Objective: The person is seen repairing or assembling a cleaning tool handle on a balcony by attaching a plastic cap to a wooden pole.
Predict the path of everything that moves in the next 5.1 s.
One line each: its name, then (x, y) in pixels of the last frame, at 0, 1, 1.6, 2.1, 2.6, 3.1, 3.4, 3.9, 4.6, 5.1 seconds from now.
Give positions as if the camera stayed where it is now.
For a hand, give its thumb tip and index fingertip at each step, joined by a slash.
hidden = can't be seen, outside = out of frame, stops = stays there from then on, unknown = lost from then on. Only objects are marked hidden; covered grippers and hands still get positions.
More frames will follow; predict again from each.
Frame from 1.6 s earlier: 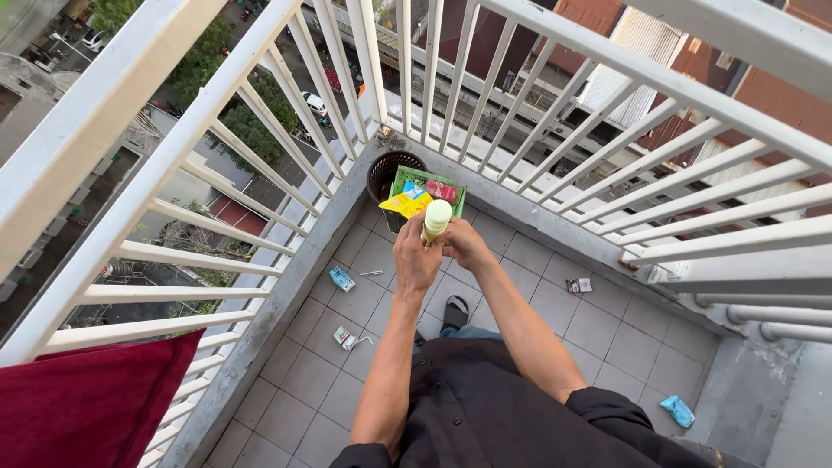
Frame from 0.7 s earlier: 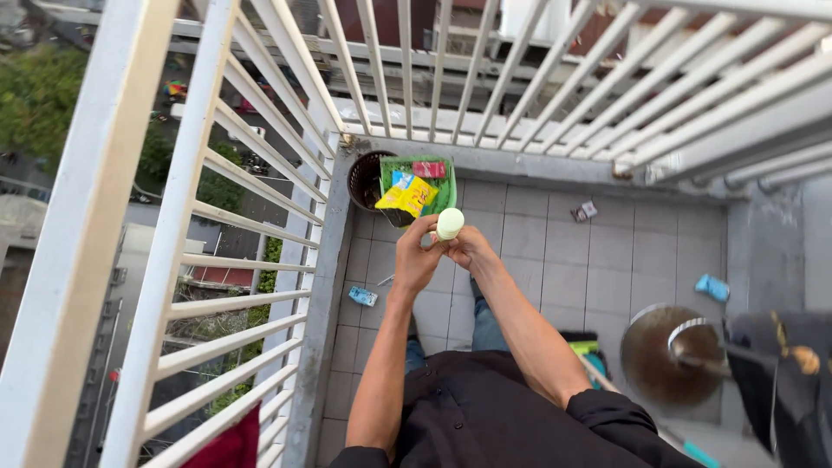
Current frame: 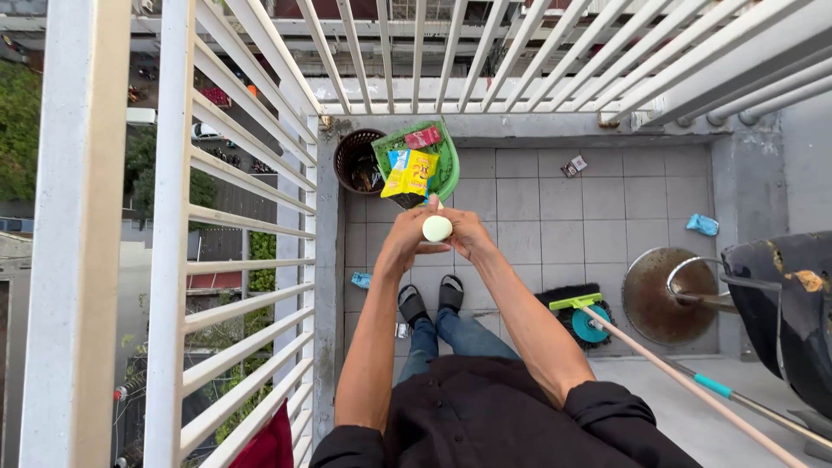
green dustpan with long pale handle: (429, 173) (413, 145) (402, 133) (402, 133) (399, 131) (389, 121) (380, 115) (375, 111) (368, 109) (364, 107)
yellow snack bag: (410, 174) (398, 167) (398, 163) (400, 161) (397, 158) (390, 154) (386, 155) (383, 152) (376, 149) (375, 144)
small red carton: (422, 138) (386, 116) (374, 114) (369, 116) (361, 122) (349, 126) (343, 130) (338, 136) (344, 154) (344, 154)
left hand: (434, 197)/(448, 216) (436, 205)/(440, 210) (422, 203)/(428, 206) (416, 204)/(423, 201) (407, 205)/(413, 196) (399, 204)/(405, 192) (396, 202)/(402, 189) (400, 202)/(402, 192) (396, 200)/(398, 188) (396, 213)/(399, 198)
right hand: (439, 208)/(430, 212) (425, 198)/(422, 203) (415, 195)/(414, 196) (411, 195)/(413, 192) (405, 193)/(417, 184) (396, 188)/(410, 176) (391, 185)/(405, 172) (391, 188)/(403, 173) (384, 184)/(395, 167) (383, 195)/(392, 175)

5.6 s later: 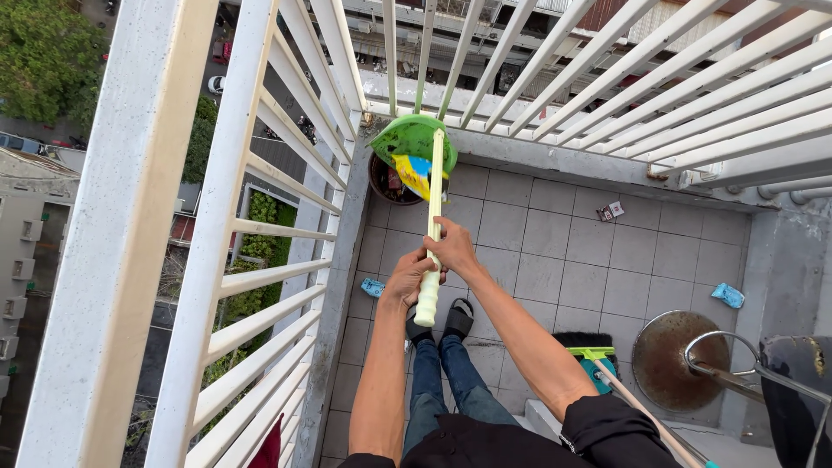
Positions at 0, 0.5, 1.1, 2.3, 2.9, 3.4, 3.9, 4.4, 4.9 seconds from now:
green dustpan with long pale handle: (424, 140) (426, 147) (449, 168) (494, 239) (534, 256) (608, 281) (666, 270) (717, 283) (749, 302)
left hand: (437, 265)/(444, 248) (438, 268)/(445, 249) (457, 259)/(463, 244) (512, 282)/(550, 259) (613, 291)/(616, 263) (692, 265)/(687, 238) (756, 269)/(763, 246) (809, 289)/(811, 269) outside
right hand: (425, 238)/(436, 216) (428, 238)/(439, 217) (450, 231)/(461, 217) (531, 234)/(525, 234) (592, 251)/(575, 250) (654, 262)/(667, 240) (724, 261)/(735, 242) (774, 281)/(790, 266) (806, 313)/(825, 302)

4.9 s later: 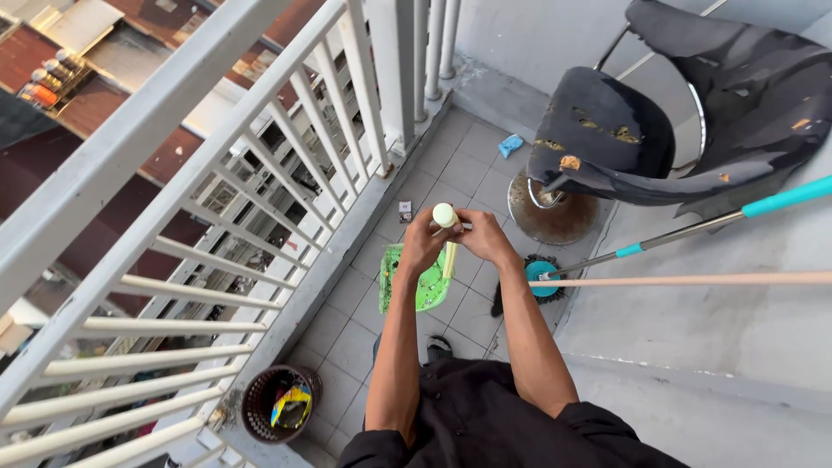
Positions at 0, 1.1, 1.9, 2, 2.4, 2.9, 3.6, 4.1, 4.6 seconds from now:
green dustpan with long pale handle: (426, 274) (438, 254) (502, 298) (505, 301) (518, 290) (525, 277) (545, 312) (566, 362) (578, 383)
left hand: (459, 226)/(451, 207) (491, 239)/(496, 221) (585, 292)/(595, 265) (593, 295)/(606, 271) (595, 305)/(618, 290) (590, 325)/(618, 312) (609, 367)/(640, 377) (616, 402)/(645, 411) (611, 408)/(633, 417)
right hand: (450, 237)/(449, 215) (477, 241)/(497, 222) (571, 286)/(589, 270) (580, 290)/(596, 276) (588, 305)/(610, 291) (586, 321)/(619, 316) (602, 368)/(634, 376) (610, 407)/(639, 412) (608, 409)/(634, 418)

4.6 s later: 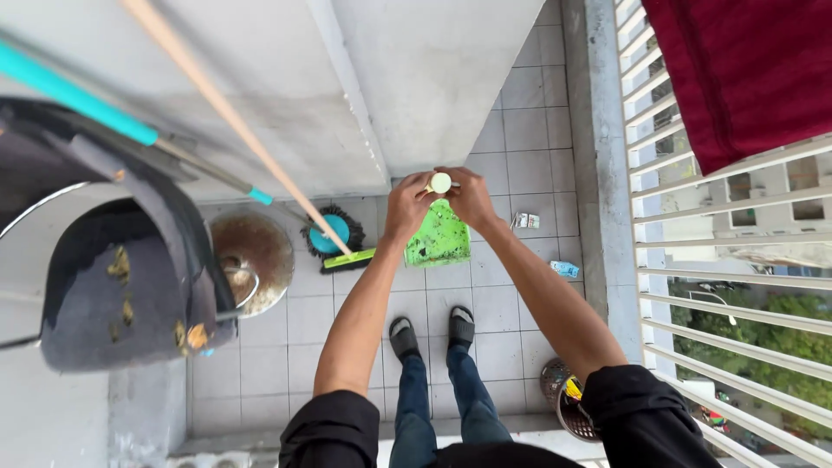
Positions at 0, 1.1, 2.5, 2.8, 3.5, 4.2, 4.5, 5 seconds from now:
green dustpan with long pale handle: (437, 231) (433, 191) (429, 180) (430, 179) (422, 213) stops
left hand: (441, 194)/(437, 172) (436, 160)/(434, 139) (439, 142)/(432, 120) (437, 144)/(430, 123) (425, 184)/(421, 168) (424, 321)/(413, 297) (417, 362)/(398, 336) (348, 330)/(325, 307)
right hand: (441, 191)/(435, 169) (440, 159)/(434, 142) (440, 140)/(445, 116) (443, 138)/(452, 110) (443, 185)/(453, 155) (463, 303)/(468, 263) (467, 328)/(468, 291) (407, 286)/(400, 242)

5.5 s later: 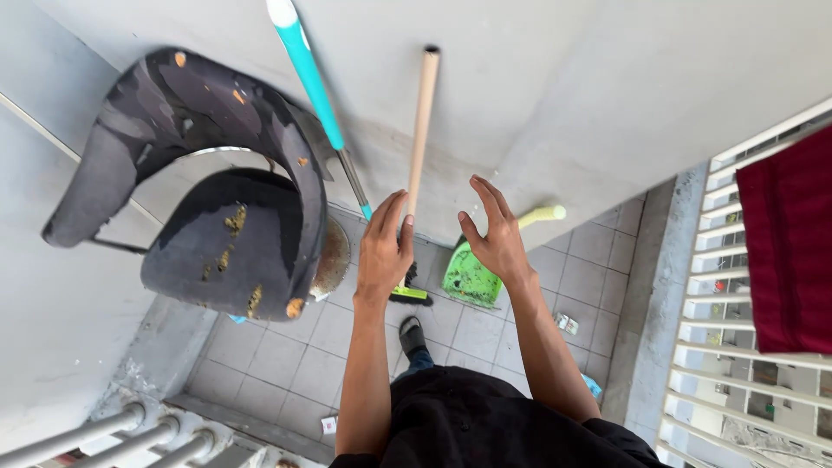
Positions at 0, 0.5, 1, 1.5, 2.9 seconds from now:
green broom with wooden pole: (417, 169) (417, 169) (419, 170) (414, 186) (398, 275)
left hand: (409, 217)/(404, 193) (402, 154)/(398, 124) (415, 151)/(410, 119) (401, 161)/(399, 135) (405, 307)/(385, 292)
right hand: (462, 215)/(473, 178) (429, 154)/(444, 118) (417, 139)/(432, 105) (410, 146)/(416, 123) (399, 303)/(390, 297)

